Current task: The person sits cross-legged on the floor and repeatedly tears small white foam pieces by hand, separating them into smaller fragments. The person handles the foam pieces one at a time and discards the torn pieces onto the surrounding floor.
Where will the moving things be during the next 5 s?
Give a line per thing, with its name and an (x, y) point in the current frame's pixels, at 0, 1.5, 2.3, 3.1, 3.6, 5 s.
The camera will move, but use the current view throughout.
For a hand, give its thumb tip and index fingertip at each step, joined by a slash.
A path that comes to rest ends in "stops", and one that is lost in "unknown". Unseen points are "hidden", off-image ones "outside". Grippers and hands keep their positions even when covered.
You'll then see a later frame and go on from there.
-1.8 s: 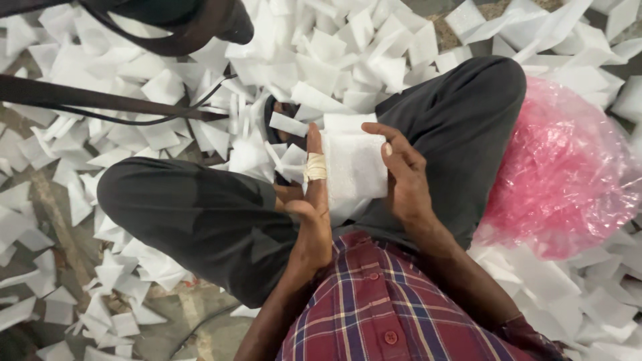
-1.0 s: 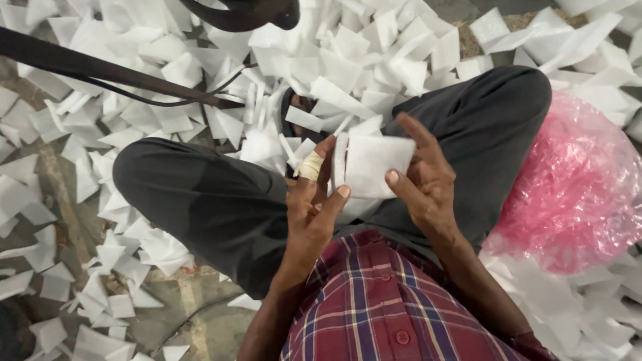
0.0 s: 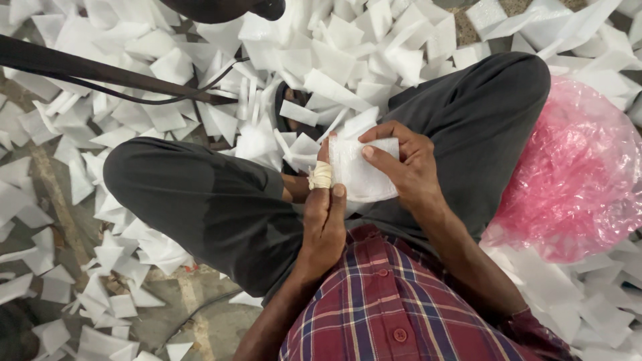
white foam corner piece: (363, 169) (298, 154) (300, 162) (280, 159) (273, 154) (474, 129)
pink plastic bag: (570, 172) (570, 172) (570, 172) (570, 172) (487, 92) (423, 80)
left hand: (339, 189)/(343, 190) (316, 174)/(289, 130) (323, 179)/(305, 136) (287, 159)/(263, 123) (278, 154)/(265, 126) (469, 113)/(442, 116)
right hand: (366, 151)/(364, 143) (301, 133)/(296, 125) (302, 137)/(294, 130) (467, 96)/(531, 79) (432, 123)/(445, 120) (397, 154)/(396, 135)

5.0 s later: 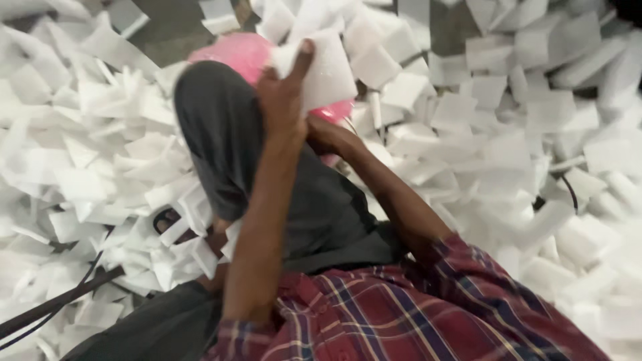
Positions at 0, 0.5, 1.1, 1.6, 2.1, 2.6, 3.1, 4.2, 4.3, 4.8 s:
white foam corner piece: (319, 72) (338, 68) (340, 67) (355, 61) (366, 71) (372, 69) (342, 133) (248, 205) (239, 207) (214, 204)
pink plastic bag: (259, 65) (320, 111) stops
thin black cable: (570, 193) (570, 193) (570, 193) (496, 149) (430, 111) (474, 164) (491, 159) (429, 174) stops
left hand: (299, 65)/(290, 82) (325, 45)/(329, 57) (334, 43)/(340, 57) (349, 37)/(346, 61) (367, 46)/(329, 62) (373, 52)/(336, 66) (342, 129)/(327, 111) (257, 230)/(210, 187) (254, 236)/(203, 192) (235, 231)/(173, 208)
right hand: (305, 132)/(293, 118) (361, 79)/(362, 75) (414, 96)/(413, 95) (422, 143)/(425, 129) (425, 72)/(430, 72) (626, 29)/(628, 24) (641, 35)/(639, 37) (465, 64)/(469, 50) (446, 48)/(449, 42) (240, 190)/(228, 171)

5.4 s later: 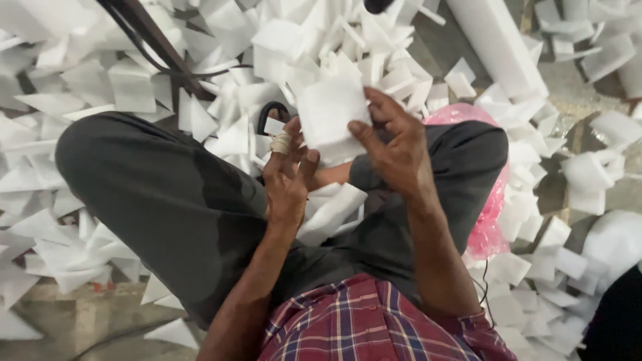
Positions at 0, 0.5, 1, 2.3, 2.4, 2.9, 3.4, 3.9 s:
white foam corner piece: (333, 118) (337, 84) (365, 110) (376, 119) (375, 99) (352, 168) (358, 208) (367, 210)
left hand: (316, 151)/(299, 122) (312, 146)/(307, 117) (287, 142)/(301, 115) (336, 107)/(336, 77) (334, 87)/(336, 57) (327, 162)/(327, 141) (333, 208)/(337, 201) (324, 211)/(333, 206)
right hand: (353, 124)/(363, 88) (361, 96)/(368, 70) (382, 138)/(377, 136) (395, 100)/(391, 78) (397, 82)/(392, 57) (360, 148)/(355, 137) (366, 189)/(361, 186) (385, 189)/(378, 186)

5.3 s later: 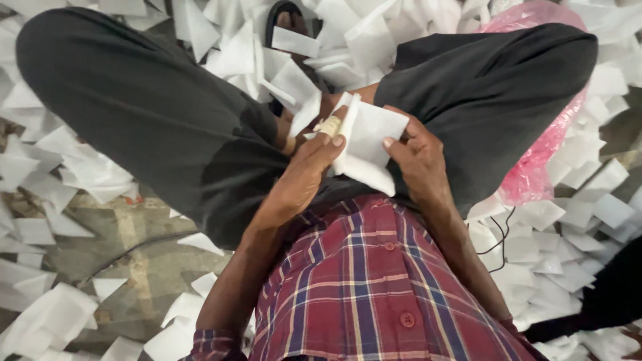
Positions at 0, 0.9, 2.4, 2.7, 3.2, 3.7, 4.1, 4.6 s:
white folded foam piece: hidden hidden (367, 107) (374, 112) (373, 84) (368, 91) (377, 81) (415, 13)
white pointed foam piece: hidden hidden hidden hidden hidden hidden (270, 22) (336, 94)
left hand: (340, 137)/(354, 115) (148, 173)/(197, 126) (242, 21)/(226, 8) (251, 40)/(235, 26) (267, 5)/outside (253, 9)/(233, 7) (255, 15)/(249, 17) (347, 78)/(320, 68)
right hand: (386, 140)/(386, 111) (469, 49)/(465, 11) (384, 90)/(375, 40) (397, 94)/(386, 56) (405, 62)/(393, 22) (396, 68)/(384, 38) (416, 55)/(405, 24) (450, 27)/(468, 1)

